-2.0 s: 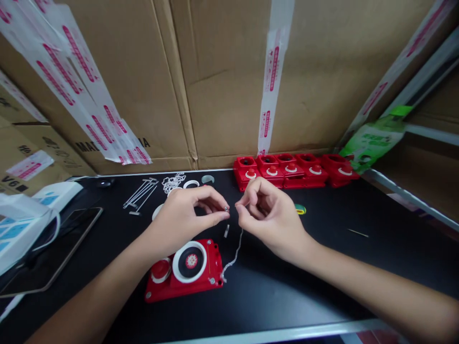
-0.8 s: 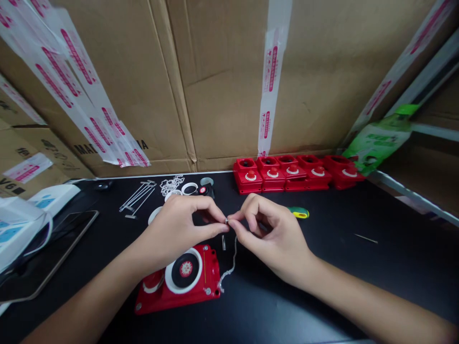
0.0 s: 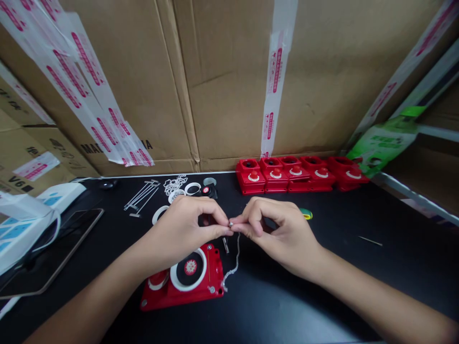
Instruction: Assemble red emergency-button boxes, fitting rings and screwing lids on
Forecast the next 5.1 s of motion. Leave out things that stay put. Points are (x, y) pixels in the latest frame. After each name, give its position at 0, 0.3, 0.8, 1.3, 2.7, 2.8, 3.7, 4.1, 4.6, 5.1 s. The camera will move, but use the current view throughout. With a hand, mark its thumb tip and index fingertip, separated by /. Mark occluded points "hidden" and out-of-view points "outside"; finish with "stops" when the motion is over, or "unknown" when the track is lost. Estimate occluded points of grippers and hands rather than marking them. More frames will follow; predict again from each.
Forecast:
white string: (238, 252) (239, 254) (241, 253) (240, 247) (247, 247) stops
small metal T-shaped hammer: (226, 242) (228, 242) (233, 245) (231, 240) (224, 229) (224, 228) (224, 237) stops
left hand: (230, 230)/(228, 233) (229, 228)/(225, 235) (231, 225)/(236, 227) (225, 222)/(227, 224) (230, 221)/(228, 218) (229, 220)/(228, 217) (233, 225)/(232, 225) (234, 227)/(232, 226) unknown
right hand: (233, 233)/(264, 240) (235, 230)/(261, 239) (237, 229)/(263, 238) (241, 212)/(251, 219) (233, 221)/(237, 212) (233, 223)/(237, 216) (235, 223)/(242, 224) (237, 223)/(245, 224) (236, 226)/(244, 225) (232, 224)/(245, 223)

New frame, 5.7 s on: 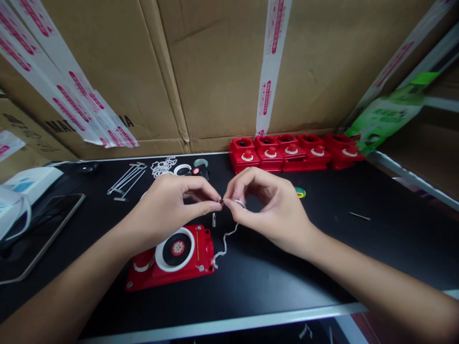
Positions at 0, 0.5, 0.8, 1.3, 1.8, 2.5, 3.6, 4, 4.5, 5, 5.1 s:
white string: (235, 229) (236, 229) (237, 229) (236, 229) (236, 228) (235, 228) (233, 231) (229, 234) (227, 202) (215, 187) (214, 186)
small metal T-shaped hammer: (214, 218) (214, 217) (214, 218) (213, 218) (214, 219) (213, 223) (221, 217) (220, 221) (226, 225) (227, 224) (223, 222)
left hand: (223, 206)/(222, 206) (222, 206)/(220, 206) (222, 205)/(220, 205) (222, 204)/(221, 205) (222, 204)/(220, 205) (223, 210)/(219, 208) (220, 206)/(216, 206) (217, 206)/(216, 204) (208, 194)/(187, 191) (174, 169)/(139, 165) (171, 168)/(136, 166)
right hand: (225, 208)/(237, 202) (224, 205)/(234, 202) (224, 206)/(234, 202) (224, 205)/(234, 203) (220, 203)/(237, 206) (218, 206)/(239, 208) (226, 205)/(236, 205) (224, 211)/(229, 207) (231, 210)/(230, 204) (236, 207)/(233, 204) (234, 206)/(232, 201)

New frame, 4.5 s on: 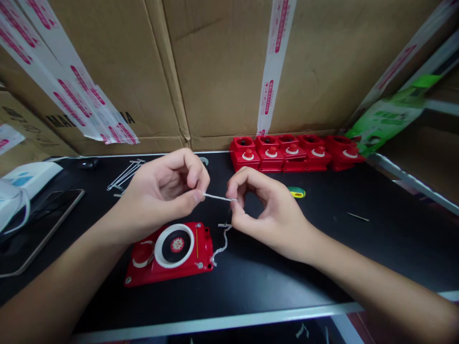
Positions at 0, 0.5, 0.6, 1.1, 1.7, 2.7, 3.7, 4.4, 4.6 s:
white string: (228, 200) (216, 184) (216, 183) (218, 205) (220, 206) (225, 199) (227, 202) stops
small metal T-shaped hammer: (226, 223) (227, 222) (223, 220) (213, 204) (217, 223) (222, 226) (221, 221) (219, 232) (220, 233)
left hand: (209, 191)/(188, 188) (176, 163)/(141, 160) (174, 163)/(138, 161) (198, 184)/(167, 179) (216, 190)/(205, 187) (211, 221)/(210, 227) (225, 228)/(228, 234) (222, 228)/(224, 243) (225, 222)/(222, 241)
right hand: (231, 208)/(230, 202) (237, 205)/(233, 202) (234, 204)/(232, 199) (230, 222)/(231, 222) (211, 225)/(220, 224) (230, 196)/(226, 192) (238, 187)/(230, 189) stops

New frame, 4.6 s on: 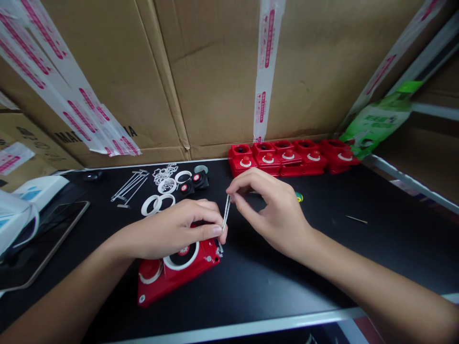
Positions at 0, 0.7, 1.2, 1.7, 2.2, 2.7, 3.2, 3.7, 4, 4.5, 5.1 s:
white string: (227, 210) (227, 214) (225, 211) (219, 224) (224, 214) (221, 219) (215, 231) (218, 230) (218, 230) (219, 220) (216, 223)
small metal T-shaped hammer: (219, 241) (219, 245) hidden hidden hidden (211, 243) (212, 240) (211, 229) (213, 235) (213, 235) (212, 239)
left hand: (224, 230)/(221, 249) (226, 242)/(230, 257) (217, 231)/(209, 248) (212, 229)/(198, 244) (216, 231)/(217, 251) (217, 224)/(200, 241) (216, 222)/(207, 239) (206, 212)/(214, 220) (222, 218)/(216, 222) (218, 217)/(217, 221) (219, 227)/(218, 230)
right hand: (236, 193)/(229, 197) (238, 198)/(219, 200) (235, 196)/(224, 199) (234, 206)/(222, 216) (238, 199)/(217, 202) (245, 205)/(235, 218) (221, 226)/(214, 225) (228, 218)/(221, 220) (227, 218)/(222, 219) (223, 218)/(228, 224) (220, 206)/(229, 215)

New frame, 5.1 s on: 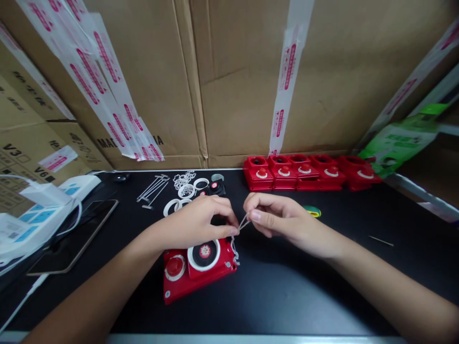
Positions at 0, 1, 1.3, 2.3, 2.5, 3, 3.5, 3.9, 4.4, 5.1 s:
small metal T-shaped hammer: (232, 245) (230, 237) stops
left hand: (240, 234)/(238, 237) (239, 213)/(241, 215) (237, 215)/(239, 218) (239, 217)/(242, 223) (240, 220)/(242, 224) (243, 221)/(240, 223) (243, 214)/(239, 218) (243, 215)/(241, 217) (239, 214)/(237, 217) (235, 215)/(238, 216)
right hand: (247, 213)/(253, 222) (245, 226)/(255, 235) (240, 230)/(239, 235) (247, 214)/(243, 217) (247, 217)/(245, 222) (242, 215)/(243, 217) (245, 214)/(238, 213) (243, 218)/(241, 221) (243, 216)/(243, 218) (235, 224)/(242, 220)

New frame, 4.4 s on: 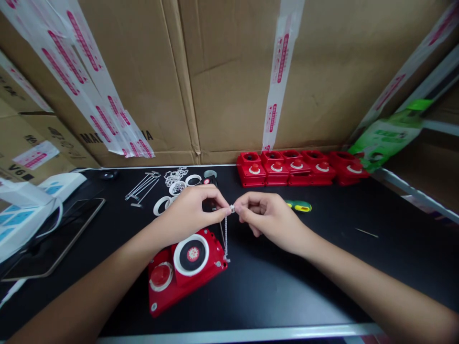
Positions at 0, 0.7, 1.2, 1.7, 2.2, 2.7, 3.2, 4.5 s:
left hand: (231, 210)/(228, 214) (226, 212)/(229, 212) (232, 218)/(231, 219) (232, 213)/(229, 214) (234, 213)/(231, 210) (231, 216)/(229, 209) (230, 213)/(230, 210) (228, 219)/(236, 213)
right hand: (234, 212)/(234, 214) (226, 220)/(233, 216) (231, 217)/(234, 216) (232, 216)/(235, 215) (233, 215)/(235, 218) (238, 215)/(241, 215) (240, 214)/(242, 214) (246, 210)/(246, 211)

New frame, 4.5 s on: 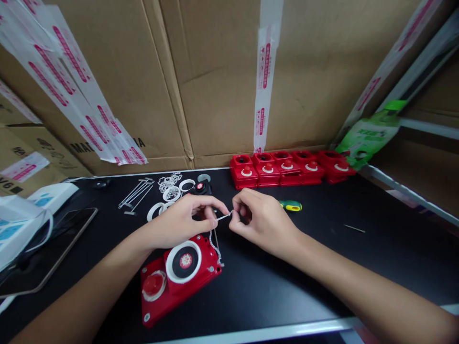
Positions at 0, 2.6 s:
red emergency-button box with white ring: (180, 277) (267, 270)
white string: (216, 229) (317, 274)
small metal T-shaped hammer: (212, 240) (314, 239)
left hand: (220, 223)/(228, 216) (238, 294)/(235, 221)
right hand: (238, 213)/(237, 213) (345, 243)/(314, 241)

